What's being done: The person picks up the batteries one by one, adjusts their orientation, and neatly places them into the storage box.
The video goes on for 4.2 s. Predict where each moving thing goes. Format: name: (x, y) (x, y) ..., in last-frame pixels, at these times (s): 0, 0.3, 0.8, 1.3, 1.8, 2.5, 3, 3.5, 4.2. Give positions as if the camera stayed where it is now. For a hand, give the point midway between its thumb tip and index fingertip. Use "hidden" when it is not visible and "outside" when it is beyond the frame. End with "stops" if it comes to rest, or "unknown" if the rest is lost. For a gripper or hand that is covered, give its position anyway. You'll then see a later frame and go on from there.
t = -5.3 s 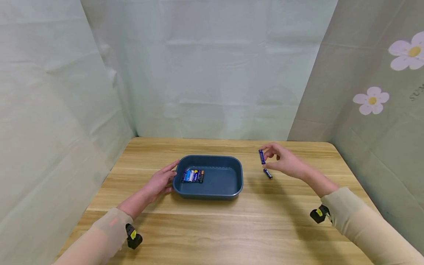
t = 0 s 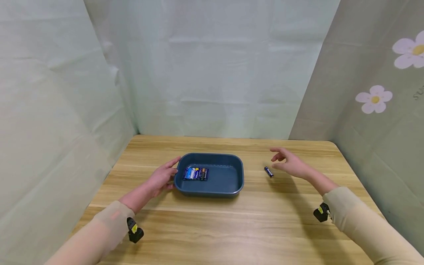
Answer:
blue AA battery: (268, 172) (268, 172) (268, 172) (268, 172) (268, 172) (269, 171) (269, 172) (266, 167) (253, 155)
right hand: (264, 157) (267, 162) (267, 171) (266, 172) (263, 172) (262, 173) (262, 173) (259, 169) (246, 157)

